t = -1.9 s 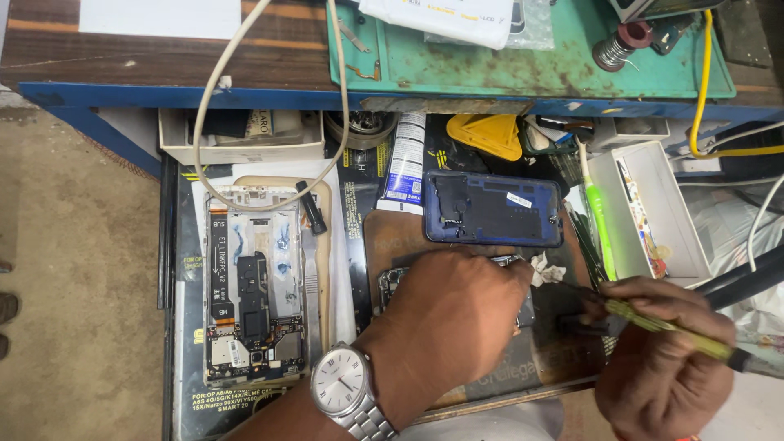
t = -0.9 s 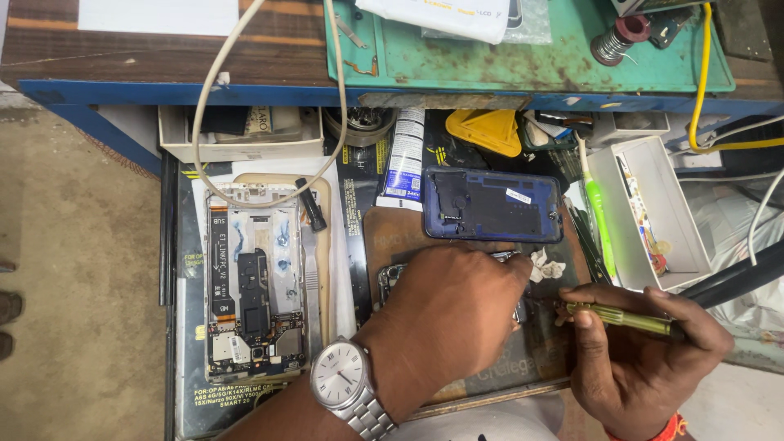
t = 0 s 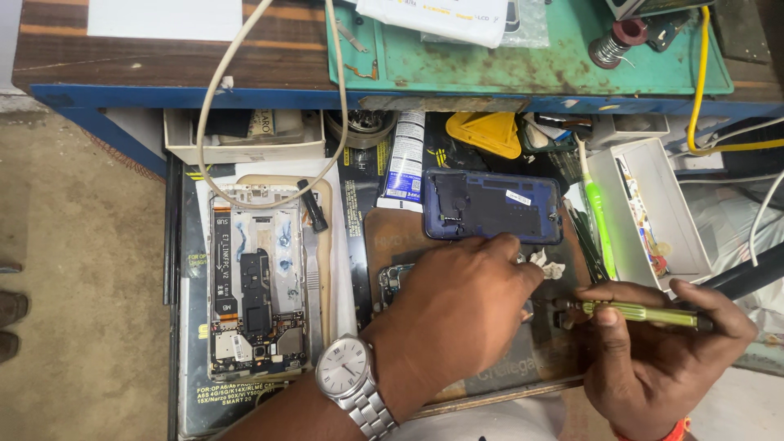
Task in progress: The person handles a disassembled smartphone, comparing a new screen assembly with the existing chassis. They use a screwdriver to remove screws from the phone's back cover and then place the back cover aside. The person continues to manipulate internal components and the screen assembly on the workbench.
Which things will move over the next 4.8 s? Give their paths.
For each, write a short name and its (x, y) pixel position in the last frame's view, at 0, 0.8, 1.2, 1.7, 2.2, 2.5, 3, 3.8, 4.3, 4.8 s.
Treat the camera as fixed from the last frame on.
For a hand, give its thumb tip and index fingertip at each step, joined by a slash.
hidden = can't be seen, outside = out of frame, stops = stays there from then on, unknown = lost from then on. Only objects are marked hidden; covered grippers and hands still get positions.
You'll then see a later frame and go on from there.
yellow-green screwdriver: (627, 312) (629, 313) (626, 313) (614, 314) (581, 296) (574, 296) (603, 288) (601, 285) (598, 250) (485, 182)
opened phone with orange flex cable: (453, 292) (455, 291) (454, 291) (455, 291) (456, 293) (456, 295) (455, 291) (456, 291) (461, 303) (448, 307)
left hand: (519, 310)/(528, 283) (510, 304)/(518, 295) (517, 307)/(522, 287) (519, 315)/(510, 297) (528, 322)/(495, 310) (524, 323)/(492, 309) (525, 322)/(491, 308) (529, 323)/(498, 305) (527, 337)/(510, 319) (418, 378)/(401, 327)
right hand: (611, 306)/(679, 289) (614, 306)/(682, 292) (610, 309)/(676, 292) (586, 311)/(655, 295) (594, 309)/(632, 243) (589, 293)/(614, 243) (575, 283)/(607, 223) (578, 292)/(609, 227) (582, 252)/(595, 183) (441, 219)/(480, 197)

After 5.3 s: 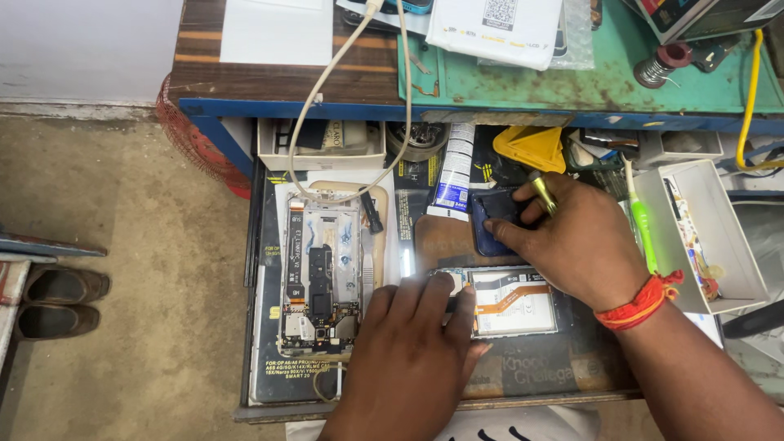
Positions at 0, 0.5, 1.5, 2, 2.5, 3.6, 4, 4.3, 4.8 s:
yellow-green screwdriver: (544, 196) (541, 198) (544, 195) (592, 195) (569, 266) (556, 324) (532, 325) (505, 329) (485, 330)
blue phone back cover: (496, 222) (496, 222) (498, 220) (531, 224) stops
black motherboard cover plate: (501, 211) (501, 212) (503, 202) (542, 211) (521, 282) (495, 299) (479, 304) (453, 310) (443, 313)
opened phone with orange flex cable: (496, 301) (500, 303) (499, 301) (502, 302) (504, 311) (504, 311) (481, 310) (477, 313) (473, 318)
left hand: (485, 357)/(463, 301) (485, 355)/(465, 292) (508, 303)/(475, 243) (485, 344)/(464, 275) (508, 341)/(491, 262) (488, 330)/(472, 285) (453, 349)/(439, 307) (439, 374)/(429, 334) (418, 363)/(420, 344)
right hand: (497, 233)/(526, 203) (500, 233)/(528, 209) (500, 224)/(521, 199) (543, 215)/(557, 190) (530, 296)/(522, 259) (504, 360)/(512, 305) (496, 358)/(496, 313) (475, 366)/(470, 316) (460, 368)/(454, 317)

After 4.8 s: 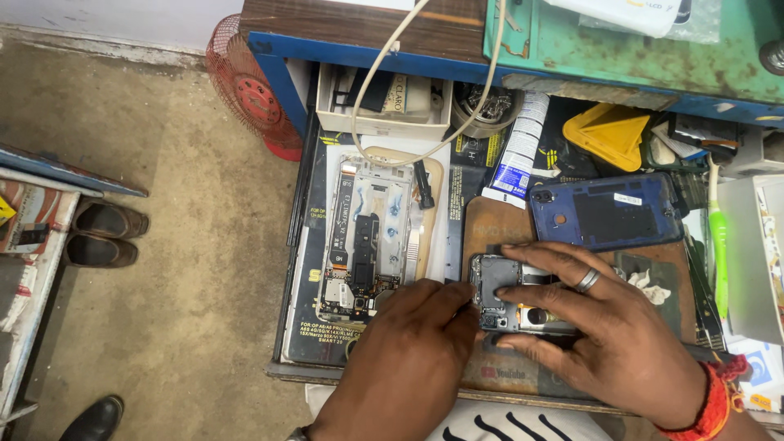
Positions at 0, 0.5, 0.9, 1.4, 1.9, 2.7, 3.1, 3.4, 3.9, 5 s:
yellow-green screwdriver: (539, 316) (533, 319) (528, 319) (526, 321) (530, 316) (559, 299) (575, 289) (540, 308) (531, 345) (536, 354)
black motherboard cover plate: (497, 292) (499, 290) (499, 287) (499, 285) (501, 285) (496, 283) (495, 285) (490, 288) (495, 280) (498, 275)
left hand: (461, 340)/(464, 322) (458, 339)/(470, 310) (467, 341)/(473, 314) (473, 333)/(470, 321) (470, 335)/(468, 323) (472, 325)/(479, 296) (470, 332)/(477, 311) (475, 319)/(475, 306) (468, 322)/(474, 285) (474, 322)/(478, 278)
right hand: (505, 352)/(506, 299) (505, 347)/(496, 291) (508, 346)/(496, 292) (512, 346)/(495, 292) (512, 342)/(496, 290) (502, 338)/(507, 263) (518, 336)/(518, 264) (519, 336)/(511, 287) (543, 347)/(495, 311) (543, 348)/(495, 310)

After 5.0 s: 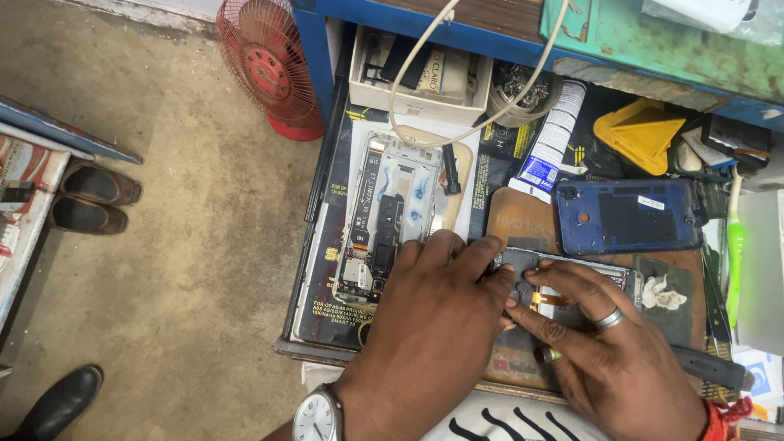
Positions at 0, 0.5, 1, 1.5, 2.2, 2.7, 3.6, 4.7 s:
yellow-green screwdriver: (550, 355) (526, 363) (521, 363) (556, 363) (524, 372) (523, 379) (537, 377) (547, 371)
right hand: (556, 350)/(512, 308) (536, 374)/(517, 307) (547, 362)/(522, 310) (563, 363)/(516, 306) (540, 362)/(522, 322) (547, 364)/(523, 323) (547, 375)/(516, 308) (548, 365)/(517, 314)

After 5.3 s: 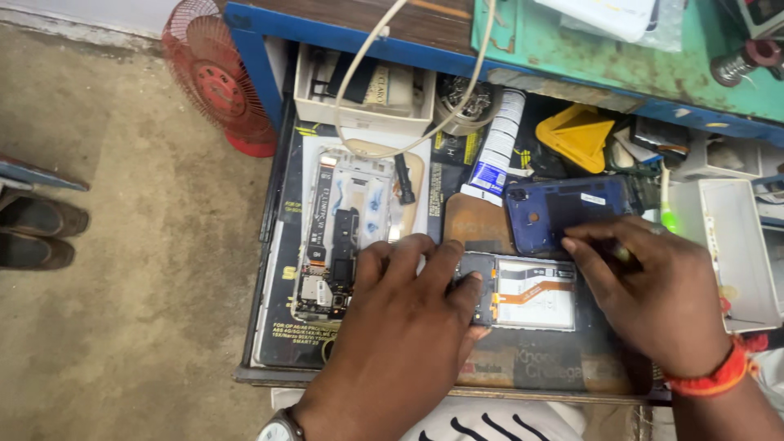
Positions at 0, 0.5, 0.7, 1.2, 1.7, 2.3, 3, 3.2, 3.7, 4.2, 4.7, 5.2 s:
yellow-green screwdriver: (621, 254) (567, 234) (547, 299) (517, 339) (520, 359) (525, 359) (596, 346) (592, 341) (586, 341) (556, 335) (556, 339) (551, 343)
left hand: (482, 337)/(467, 285) (476, 330)/(466, 294) (470, 322)/(468, 297) (456, 320)/(471, 291) (455, 320)/(470, 291) (456, 319)/(470, 293) (468, 321)/(473, 291) (471, 320)/(473, 291) (464, 321)/(472, 292) stops
right hand: (569, 249)/(574, 234) (558, 252)/(564, 236) (536, 310)/(537, 286) (507, 348)/(502, 324) (517, 356)/(502, 325) (503, 347)/(500, 322) (564, 347)/(643, 322) (560, 344)/(650, 312) (560, 345)/(643, 310) (539, 355)/(591, 301) (557, 354)/(578, 304) (568, 361)/(576, 323)

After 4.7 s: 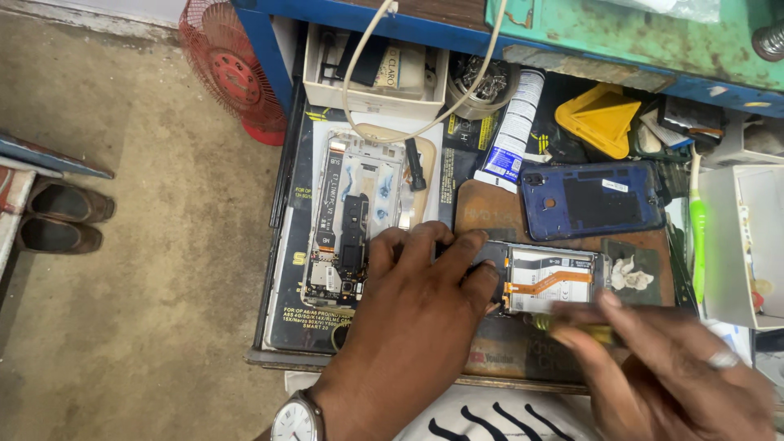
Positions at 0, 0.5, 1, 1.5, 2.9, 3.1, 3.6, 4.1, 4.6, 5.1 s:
yellow-green screwdriver: (570, 327) (564, 331) (555, 325) (555, 328) (553, 322) (552, 316) (550, 314) (561, 316) (559, 315) (563, 323)
left hand: (466, 307)/(477, 280) (470, 309)/(481, 279) (475, 317)/(479, 281) (471, 313)/(478, 279) (478, 305)/(479, 268) (475, 303)/(480, 264) (483, 302)/(479, 273) (474, 299)/(478, 269) (489, 310)/(481, 267) (480, 308)/(480, 267)
right hand: (570, 342)/(594, 292) (581, 350)/(591, 311) (569, 348)/(578, 330) (563, 340)/(576, 286) (557, 354)/(567, 326) (574, 330)/(579, 282) (561, 330)/(574, 278) (545, 325)/(580, 285) (554, 338)/(574, 282) (551, 341)/(580, 279)

